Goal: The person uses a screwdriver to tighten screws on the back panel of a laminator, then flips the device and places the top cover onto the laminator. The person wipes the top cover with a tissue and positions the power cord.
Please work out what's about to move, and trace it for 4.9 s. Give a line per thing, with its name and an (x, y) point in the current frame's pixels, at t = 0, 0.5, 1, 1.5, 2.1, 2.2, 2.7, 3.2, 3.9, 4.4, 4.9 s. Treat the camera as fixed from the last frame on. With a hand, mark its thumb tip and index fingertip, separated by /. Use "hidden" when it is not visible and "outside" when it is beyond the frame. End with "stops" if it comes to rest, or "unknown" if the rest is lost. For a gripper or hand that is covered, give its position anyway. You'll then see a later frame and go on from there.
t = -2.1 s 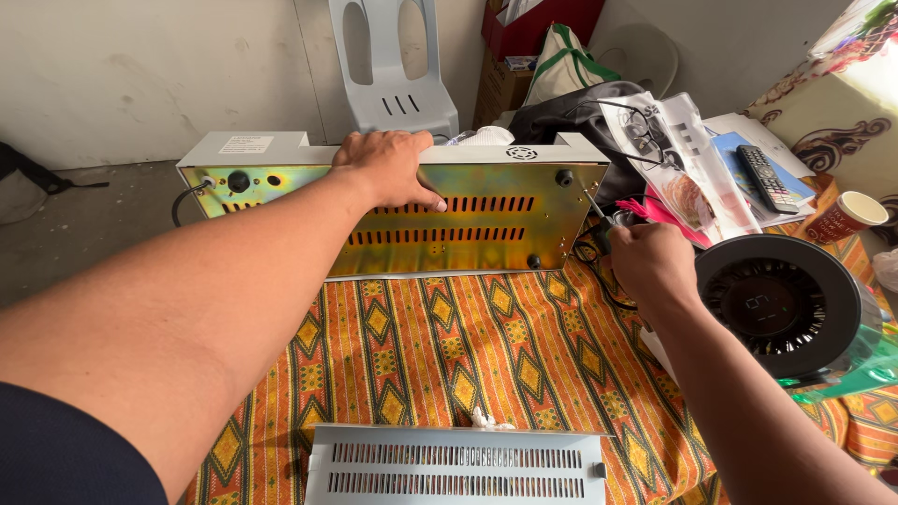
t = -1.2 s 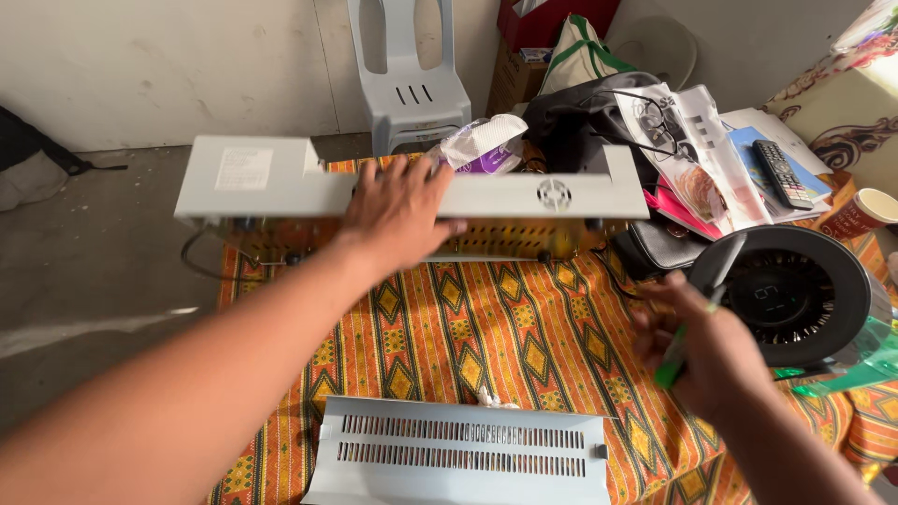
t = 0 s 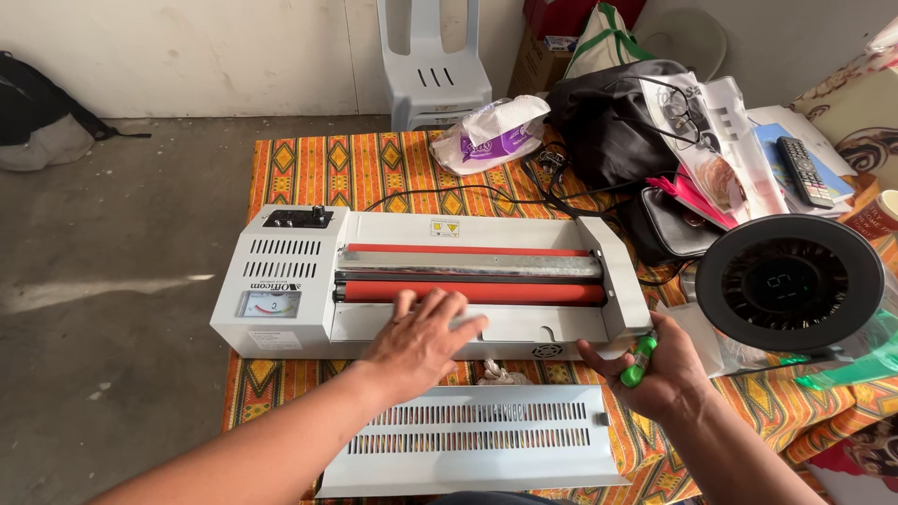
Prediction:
green-handled screwdriver: (640, 359) (645, 355) (672, 348) (616, 391) (724, 380) (773, 372) (689, 337) (537, 394) (678, 373) (634, 390) (634, 390)
slotted metal top cover: (470, 439) (470, 439) (470, 439) (470, 439) (592, 417) (619, 392) (534, 360) (432, 449) (447, 445) stops
crumpled white tissue: (501, 375) (501, 375) (492, 352) (480, 370) (341, 354) (362, 399) (401, 428) (183, 442) (309, 356) (473, 278) hidden
left hand: (456, 366)/(486, 319) (477, 367)/(523, 400) (485, 357)/(488, 347) (478, 376)/(506, 364) (331, 345)/(343, 351) (369, 394)/(373, 389) (402, 428)/(414, 412) (178, 433)/(193, 427) (295, 311)/(320, 316) (401, 178)/(501, 220) (307, 153)/(418, 146)
right hand: (645, 316)/(608, 314) (645, 311)/(603, 319) (655, 304)/(623, 320) (589, 400)/(589, 369) (697, 381)/(706, 368) (739, 379)/(744, 368) (654, 344)/(662, 341) (521, 406)/(537, 403) (668, 386)/(679, 373) (479, 315)/(464, 239) (609, 210)/(588, 201)

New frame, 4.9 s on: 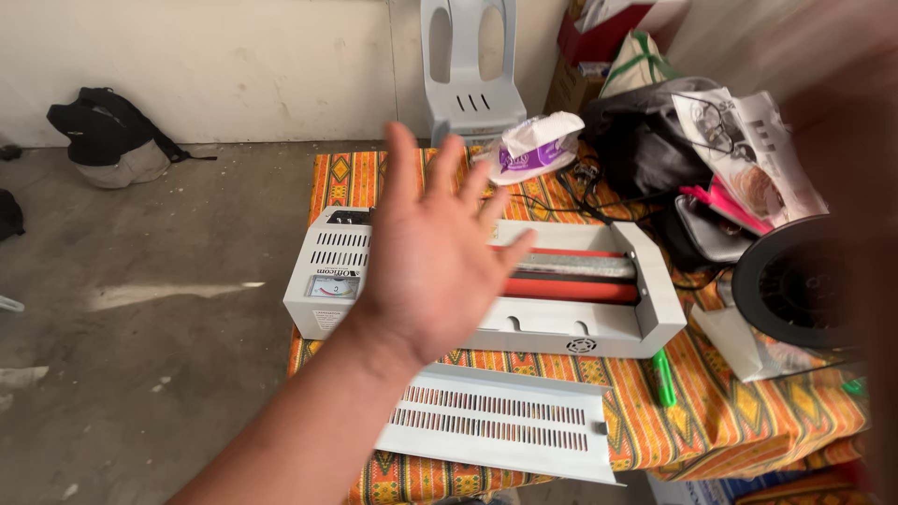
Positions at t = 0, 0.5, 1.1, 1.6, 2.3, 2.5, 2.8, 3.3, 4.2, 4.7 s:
slotted metal top cover: (484, 421) (484, 421) (484, 421) (484, 421) (468, 410) (469, 383) (543, 291) (539, 285) (513, 255) (505, 257)
crumpled white tissue: hidden hidden (398, 333) (329, 364) (250, 401) (228, 411) (394, 419) (416, 405) stops
left hand: (380, 141)/(459, 143) (319, 188)/(366, 178) (395, 336)/(397, 296) (333, 378)/(331, 350) (268, 315)/(260, 293) (243, 402)/(230, 387) (392, 425)/(389, 405) (389, 349)/(416, 344) (440, 265)/(454, 279) (431, 266)/(442, 281)
right hand: (627, 199)/(608, 193) (696, 157)/(693, 151) (486, 304)/(445, 319) (513, 390)/(514, 376) (474, 470)/(468, 446) (488, 436)/(486, 432) (590, 350)/(560, 330) (601, 288)/(578, 276) (487, 227)/(490, 227) (613, 201)/(610, 192)

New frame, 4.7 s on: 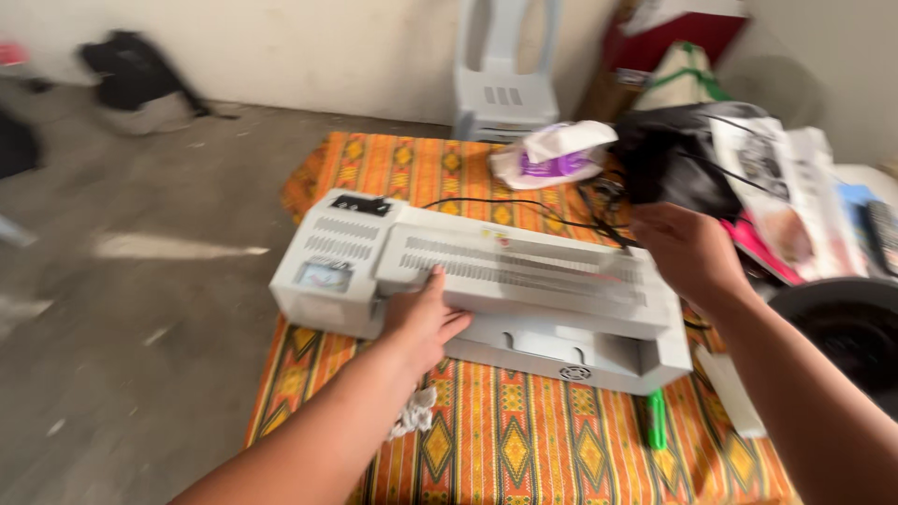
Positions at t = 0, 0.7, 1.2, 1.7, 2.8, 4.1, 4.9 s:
left hand: (440, 271)/(450, 286) (419, 325)/(427, 221) (413, 320)/(422, 233) (392, 317)/(420, 207) (388, 306)/(410, 221) (395, 300)/(403, 224) (392, 311)/(405, 221)
right hand: (643, 234)/(642, 224) (633, 354)/(656, 275) (621, 356)/(642, 267) (621, 357)/(617, 265) (627, 350)/(628, 268) (604, 337)/(630, 272) (601, 355)/(627, 270)

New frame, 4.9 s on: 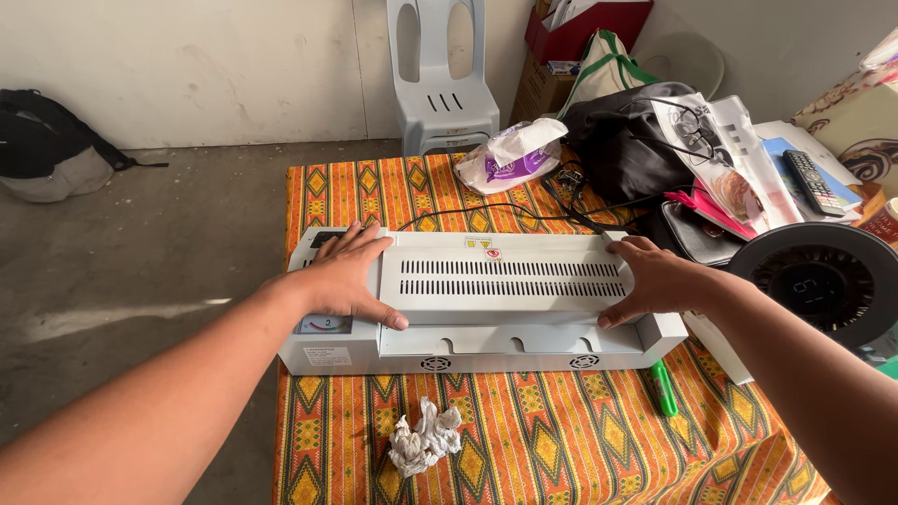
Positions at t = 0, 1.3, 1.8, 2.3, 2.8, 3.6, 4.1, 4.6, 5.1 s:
crumpled white tissue: (424, 438) (409, 449) (470, 372) (560, 324) (542, 390) (590, 327) (468, 333) (615, 324) (417, 329)
left hand: (396, 334)/(387, 239) (402, 292)/(380, 244) (298, 292)/(261, 267) (308, 303)/(309, 301) (399, 334)/(398, 248) (395, 327)/(406, 236) (416, 305)/(409, 229) (361, 270)/(365, 224) (337, 301)/(309, 263)
right hand: (604, 331)/(609, 246) (421, 460)/(389, 424) (492, 392)/(483, 398) (513, 335)/(515, 336) (561, 407)/(553, 382) (583, 347)/(584, 339) (462, 340)/(466, 334) (601, 325)/(605, 331) (404, 341)/(408, 322)

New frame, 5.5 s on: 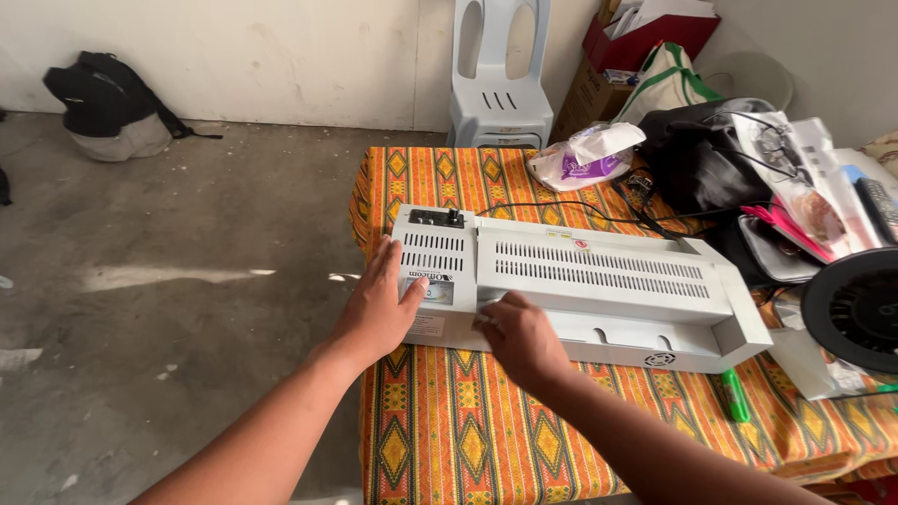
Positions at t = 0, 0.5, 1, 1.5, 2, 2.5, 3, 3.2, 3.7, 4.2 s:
crumpled white tissue: (487, 317) (499, 319) (490, 323) (621, 227) (595, 235) (563, 234) (481, 213) (484, 212) (453, 241) (420, 273)
left hand: (421, 279)/(390, 241) (422, 278)/(390, 238) (421, 276)/(390, 238) (419, 277)/(391, 237) (408, 276)/(381, 239) (410, 279)/(374, 244) (412, 273)/(385, 245) (413, 271)/(391, 246) (381, 255)/(394, 241) (365, 251)/(392, 249)
right hand: (478, 323)/(480, 319) (489, 323)/(489, 315) (483, 327)/(482, 321) (600, 228)/(607, 224) (585, 241)/(584, 236) (560, 239)/(561, 235) (467, 209)/(473, 209) (470, 212)/(476, 211) (452, 249)/(452, 241) (420, 268)/(417, 261)

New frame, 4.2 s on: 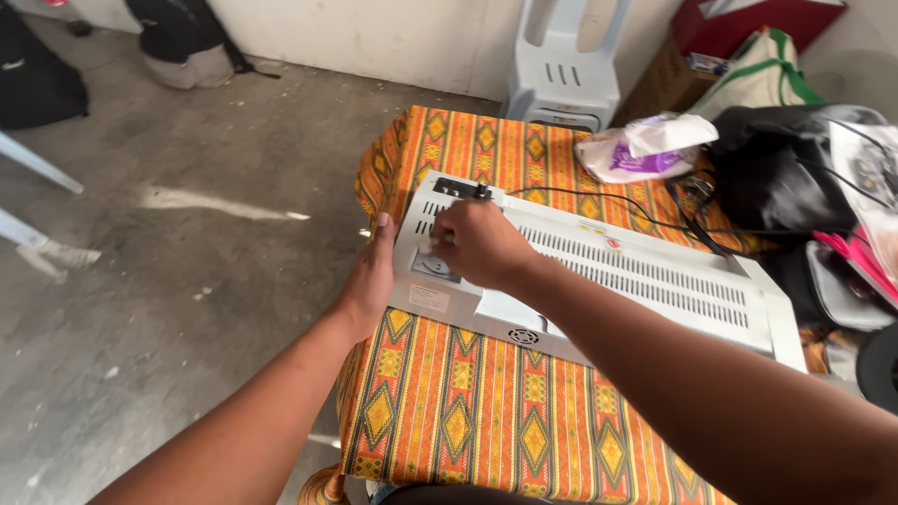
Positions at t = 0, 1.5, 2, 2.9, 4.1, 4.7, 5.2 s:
crumpled white tissue: (438, 250) (814, 377) (825, 362) (773, 310) (734, 264) (590, 214) (560, 210)
left hand: (382, 217)/(415, 218) (399, 212)/(409, 223) (427, 203)/(419, 225) (316, 227)/(302, 243) (367, 208)/(357, 235) (411, 203)/(409, 231) (406, 208)/(408, 235)
right hand: (439, 244)/(436, 236) (805, 370)/(819, 373) (813, 356)/(823, 351) (775, 288)/(761, 292) (711, 250)/(713, 252) (581, 211)/(581, 211) (559, 217)/(551, 220)

